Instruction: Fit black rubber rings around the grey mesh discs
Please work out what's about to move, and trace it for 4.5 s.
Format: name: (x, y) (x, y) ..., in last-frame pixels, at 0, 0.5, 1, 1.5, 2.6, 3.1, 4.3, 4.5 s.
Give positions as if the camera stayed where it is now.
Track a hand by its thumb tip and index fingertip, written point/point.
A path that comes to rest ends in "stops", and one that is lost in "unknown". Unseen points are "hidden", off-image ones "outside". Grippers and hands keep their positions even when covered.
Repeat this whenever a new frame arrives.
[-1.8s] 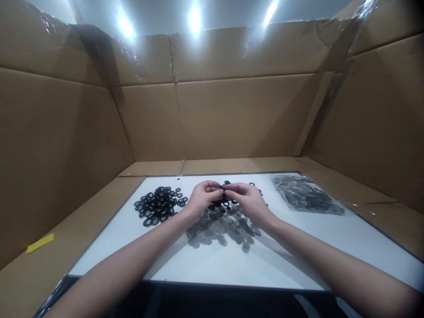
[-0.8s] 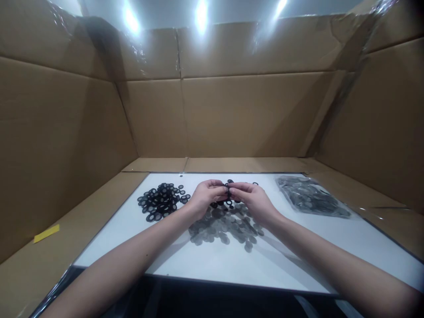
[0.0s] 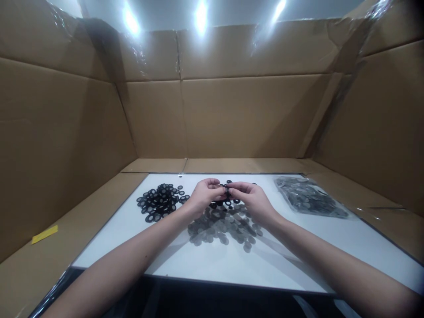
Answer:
left hand: (228, 190)/(222, 184) (228, 189)/(221, 184) (227, 191)/(220, 183) (229, 192)/(221, 188) (228, 193)/(223, 187) (229, 193)/(229, 181) (230, 197)/(225, 190) (232, 200)/(227, 195)

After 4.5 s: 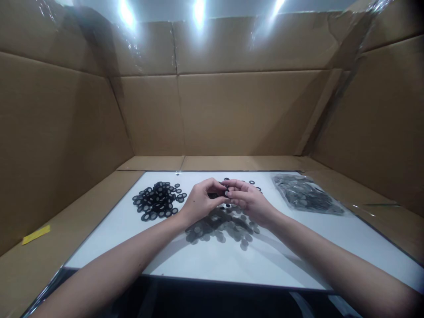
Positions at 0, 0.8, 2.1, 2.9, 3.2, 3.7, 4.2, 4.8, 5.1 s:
black rubber ring with mesh disc: (226, 193) (182, 191) hidden hidden hidden hidden hidden hidden hidden
grey mesh disc: hidden hidden (223, 199) (222, 193) (223, 189) (222, 186) stops
left hand: (229, 198)/(224, 193) (181, 200)/(185, 192) (224, 200)/(225, 202) (223, 192)/(220, 187) (225, 192)/(222, 185) (222, 188)/(217, 184) (224, 189)/(219, 183) (224, 190)/(217, 183) (223, 187)/(215, 183)
right hand: (229, 193)/(224, 184) (229, 197)/(224, 192) (229, 190)/(228, 192) (226, 194)/(223, 188) (228, 190)/(224, 184) (227, 190)/(223, 185) (227, 190)/(221, 183) stops

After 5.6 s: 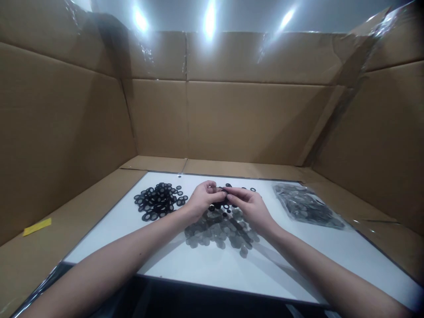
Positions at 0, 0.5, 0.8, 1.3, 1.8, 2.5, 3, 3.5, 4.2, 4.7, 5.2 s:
black rubber ring: (224, 191) (225, 192) (224, 192) (225, 192) (224, 192) (224, 192) (226, 193) (226, 193) (222, 193) (185, 193) hidden
grey mesh disc: (224, 191) (225, 192) (224, 192) (225, 192) (224, 192) (224, 192) (226, 193) (226, 193) (222, 193) (185, 193) hidden
left hand: (226, 195)/(219, 189) (227, 196)/(221, 189) (226, 194)/(219, 189) (226, 195)/(221, 188) (225, 193)/(220, 187) (226, 194)/(221, 189) (226, 194)/(222, 190) (227, 198)/(230, 190) (222, 195)/(225, 191) (182, 195)/(189, 192) (223, 227)/(228, 219)
right hand: (230, 195)/(224, 188) (230, 195)/(226, 190) (229, 196)/(225, 190) (230, 195)/(225, 188) (228, 197)/(223, 190) (228, 197)/(223, 189) (232, 194)/(226, 188) (231, 193)/(226, 190) (229, 195)/(224, 192) (232, 200)/(227, 194) (234, 200)/(230, 196)

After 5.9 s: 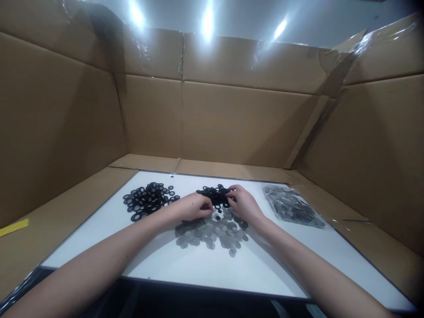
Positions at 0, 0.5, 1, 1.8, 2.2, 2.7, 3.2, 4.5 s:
black rubber ring: (227, 194) (226, 193) (215, 206) (216, 201) (215, 200) (214, 201) (214, 201) (216, 197)
grey mesh disc: (213, 213) (214, 214) (214, 208) (216, 202) (215, 200) (214, 201) (214, 201) (216, 197)
left hand: (212, 213)/(213, 214) (214, 215)/(215, 213) (215, 208)/(212, 212) (217, 201)/(215, 204) (216, 198)/(215, 199) (216, 201)/(215, 197) (217, 202)/(215, 197) (218, 198)/(214, 193)
right hand: (231, 198)/(225, 198) (231, 195)/(225, 194) (217, 208)/(215, 209) (219, 204)/(217, 201) (218, 204)/(216, 196) (218, 200)/(215, 197) (218, 200)/(216, 198) (219, 197)/(216, 192)

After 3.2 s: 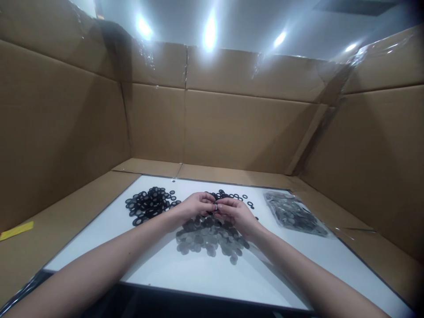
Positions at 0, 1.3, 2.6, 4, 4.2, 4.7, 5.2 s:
right hand: (220, 206)/(218, 203) (221, 203)/(218, 198) (221, 203)/(219, 199) (222, 204)/(217, 198) (222, 203)/(218, 197) (221, 203)/(215, 197) (222, 203)/(218, 194)

